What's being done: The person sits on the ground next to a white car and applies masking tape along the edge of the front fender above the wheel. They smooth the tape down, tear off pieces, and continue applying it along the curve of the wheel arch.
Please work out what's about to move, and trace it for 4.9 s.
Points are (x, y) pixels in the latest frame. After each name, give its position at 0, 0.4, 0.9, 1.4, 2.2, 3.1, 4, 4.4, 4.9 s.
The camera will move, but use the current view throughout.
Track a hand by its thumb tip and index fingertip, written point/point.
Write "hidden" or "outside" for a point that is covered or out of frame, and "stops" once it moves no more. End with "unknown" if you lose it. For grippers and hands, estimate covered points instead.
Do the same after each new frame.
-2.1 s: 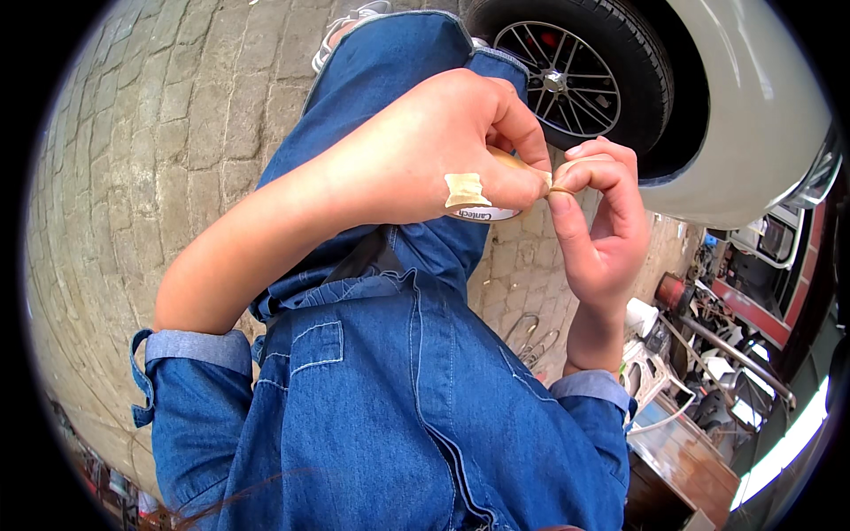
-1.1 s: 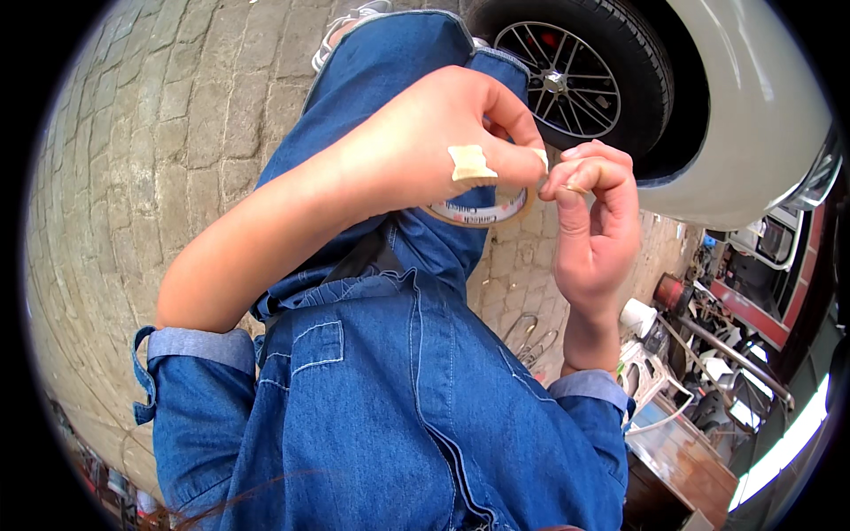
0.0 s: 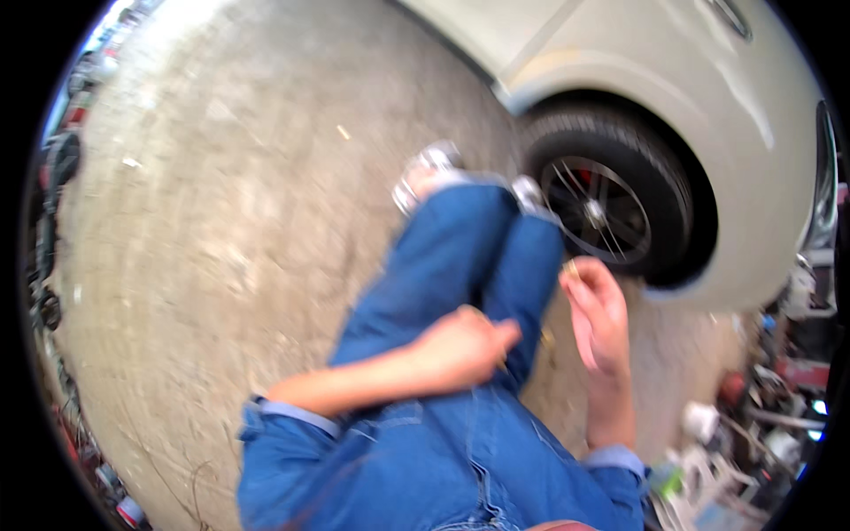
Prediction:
roll of masking tape: (477, 330) (457, 342) (457, 342) (457, 342) (457, 342) (457, 342) hidden hidden hidden
small torn piece of masking tape: (571, 269) (533, 254) (545, 262) (549, 263) (532, 198) (522, 90) (507, 83) stops
left hand: (487, 359)/(500, 339) (487, 304)/(495, 283) (530, 263)/(533, 254) (534, 267)/(535, 260) (526, 207)/(528, 206) (483, 154)/(489, 144) (521, 100)/(519, 92) (531, 105)/(521, 92) (535, 112)/(518, 96)
right hand: (568, 285)/(567, 268) (531, 262)/(535, 253) (547, 274)/(548, 266) (551, 273)/(552, 265) (546, 218)/(548, 203) (535, 93)/(529, 94) (514, 87)/(512, 87) stops

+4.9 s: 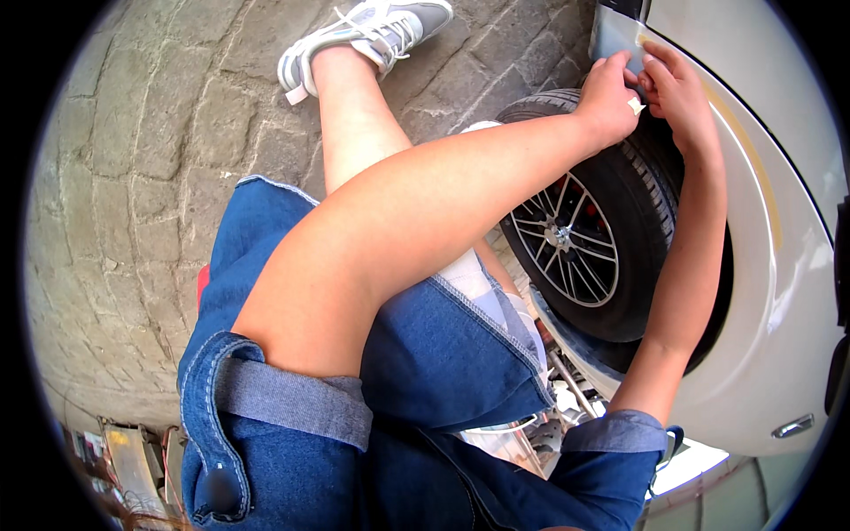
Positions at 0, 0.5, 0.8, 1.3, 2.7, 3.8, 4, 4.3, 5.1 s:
left hand: (623, 98)/(622, 52) (625, 96)/(625, 47) (638, 88)/(631, 45) (634, 90)/(625, 44) (612, 82)/(631, 44) (614, 93)/(637, 49) (618, 94)/(637, 47) (619, 75)/(632, 30) (618, 67)/(635, 33)
right hand: (643, 56)/(639, 45) (639, 60)/(643, 47) (638, 56)/(644, 43) (640, 56)/(645, 44) (630, 53)/(639, 43) (513, 240)/(505, 226) (513, 251)/(489, 240) (489, 250)/(464, 237) (482, 226)/(468, 213)

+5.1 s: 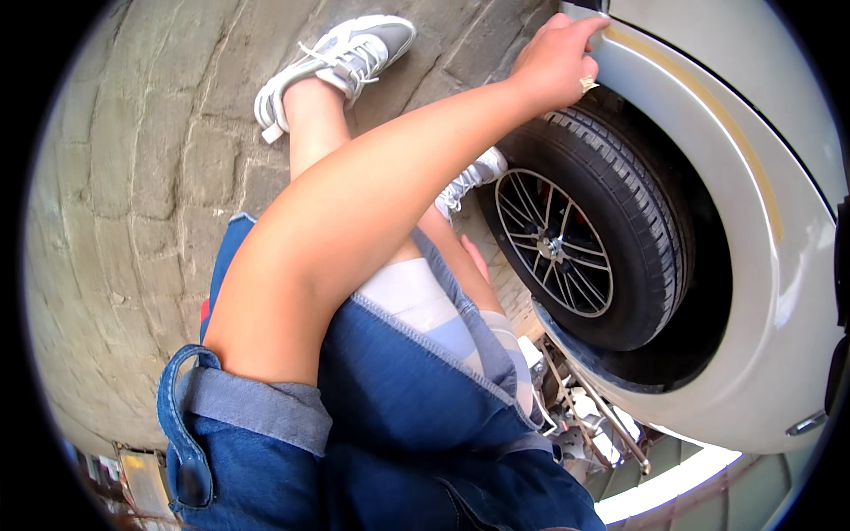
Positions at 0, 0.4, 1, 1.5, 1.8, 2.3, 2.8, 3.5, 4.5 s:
left hand: (588, 65)/(602, 26) (587, 28)/(595, 14) (607, 32)/(610, 22) (609, 30)/(613, 22) (607, 30)/(609, 23) (609, 28)/(608, 22) (613, 29)/(608, 23) (612, 32)/(606, 22) (605, 32)/(609, 20)
right hand: (463, 247)/(451, 234) (451, 228)/(447, 219) (460, 167)/(480, 143) (459, 166)/(481, 144) (456, 167)/(481, 146) (452, 167)/(480, 149) (448, 167)/(480, 151) (444, 168)/(482, 154) (438, 168)/(482, 155)

